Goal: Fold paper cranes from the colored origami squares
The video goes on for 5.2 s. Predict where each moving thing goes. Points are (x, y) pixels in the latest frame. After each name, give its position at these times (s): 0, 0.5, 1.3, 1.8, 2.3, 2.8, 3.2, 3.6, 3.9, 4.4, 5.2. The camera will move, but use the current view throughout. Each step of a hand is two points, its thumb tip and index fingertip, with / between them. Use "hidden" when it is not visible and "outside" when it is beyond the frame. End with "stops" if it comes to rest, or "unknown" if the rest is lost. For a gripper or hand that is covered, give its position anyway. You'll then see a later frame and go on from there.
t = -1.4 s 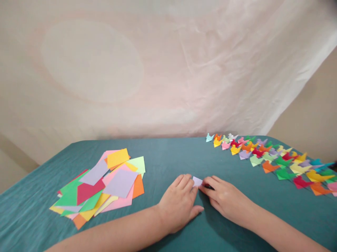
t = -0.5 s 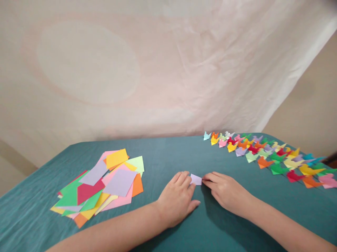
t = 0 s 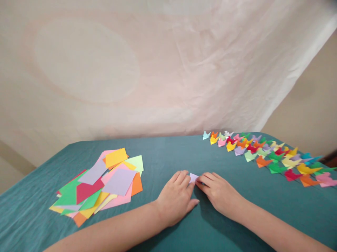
folded lavender origami paper: (193, 178) (193, 178) (193, 178) (195, 179) (194, 178) (194, 178) (195, 182) (198, 192) (195, 198) (196, 181) (196, 185)
left hand: (200, 202)/(195, 185) (196, 197)/(190, 185) (192, 193)/(195, 183) (193, 195)/(195, 184) (190, 187)/(194, 180) (189, 184)/(191, 167) (192, 180)/(192, 167) (195, 188)/(193, 169) (196, 193)/(196, 173) (197, 193)/(198, 179) (195, 190)/(196, 190)
right hand: (202, 189)/(196, 186) (202, 187)/(198, 186) (203, 187)/(198, 186) (209, 181)/(199, 183) (199, 183)/(199, 178) (198, 181)/(197, 177) (196, 187)/(196, 188) (202, 187)/(193, 182) (201, 190)/(196, 193) (205, 181)/(204, 185) (204, 184)/(204, 191)

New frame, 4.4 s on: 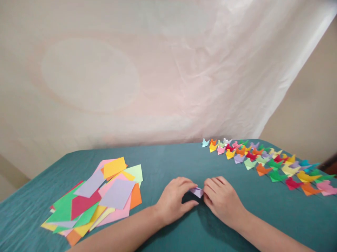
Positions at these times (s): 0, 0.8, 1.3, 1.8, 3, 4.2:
left hand: (199, 204)/(199, 189) (197, 201)/(198, 201) (192, 196)/(198, 200) (193, 200)/(198, 202) (194, 198)/(195, 200) (192, 196)/(194, 197)
right hand: (206, 191)/(205, 196) (205, 195)/(206, 202) (207, 196)/(202, 200) (200, 196)/(200, 198) (201, 198)/(198, 196) (201, 197)/(198, 200)

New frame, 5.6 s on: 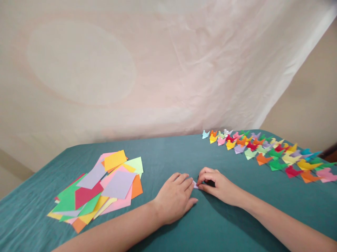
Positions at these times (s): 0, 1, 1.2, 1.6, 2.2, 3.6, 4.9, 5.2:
left hand: (198, 202)/(197, 185) (200, 205)/(197, 185) (199, 206)/(197, 185) (200, 209)/(197, 185) (199, 210)/(198, 189) (197, 203)/(198, 187) unknown
right hand: (199, 186)/(199, 188) (205, 195)/(197, 189) (207, 196)/(197, 190) (209, 197)/(198, 189) (208, 194)/(196, 191) stops

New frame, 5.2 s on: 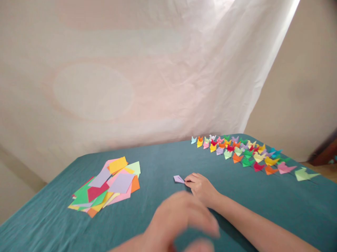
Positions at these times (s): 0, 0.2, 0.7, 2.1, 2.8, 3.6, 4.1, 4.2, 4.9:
folded lavender origami paper: (179, 179) (178, 180) (182, 177) (188, 180) (189, 176) (190, 176) (189, 179) (189, 180) (187, 176)
left hand: (183, 218)/(186, 202) (181, 181)/(178, 175) (182, 180)/(181, 173) (190, 185)/(188, 178) (190, 183)/(188, 189) (191, 181)/(188, 182) (190, 183)/(187, 185) (190, 184)/(187, 185) (188, 178)/(185, 180)
right hand: (190, 186)/(184, 187) (190, 186)/(184, 187) (191, 184)/(186, 185) (188, 180)/(190, 186) (190, 176)/(191, 181) (191, 175)/(191, 181) (190, 178)/(190, 179) (190, 179)/(191, 180) (191, 175)/(191, 179)

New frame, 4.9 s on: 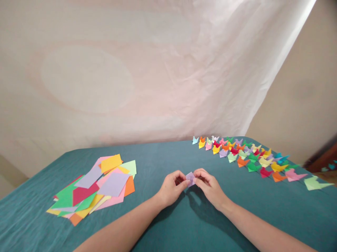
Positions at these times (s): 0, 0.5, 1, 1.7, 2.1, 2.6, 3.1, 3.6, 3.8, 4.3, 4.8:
folded lavender origami paper: (190, 179) (187, 188) (190, 180) (187, 180) (188, 183) stops
left hand: (191, 182)/(187, 184) (190, 180)/(187, 184) (188, 179)/(185, 179) (182, 178)/(187, 178) (184, 184)/(187, 182) (185, 186)/(191, 184) stops
right hand: (194, 179)/(194, 183) (190, 184)/(190, 190) (193, 178)/(192, 181) (194, 180)/(192, 180) (194, 184)/(190, 185) (193, 185)/(190, 184) (196, 185)/(191, 181) (196, 183)/(196, 182) (196, 183)/(197, 184) stops

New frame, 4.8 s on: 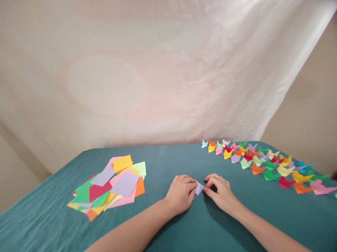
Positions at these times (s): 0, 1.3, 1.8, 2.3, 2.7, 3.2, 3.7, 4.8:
left hand: (194, 190)/(200, 189) (195, 191)/(199, 190) (195, 191)/(200, 189) (194, 193)/(200, 186) (198, 192)/(199, 184) (195, 188)/(193, 190) (196, 189)/(195, 187) (194, 190)/(197, 184)
right hand: (205, 187)/(207, 190) (205, 187)/(207, 191) (206, 188)/(206, 189) (203, 188)/(199, 189) stops

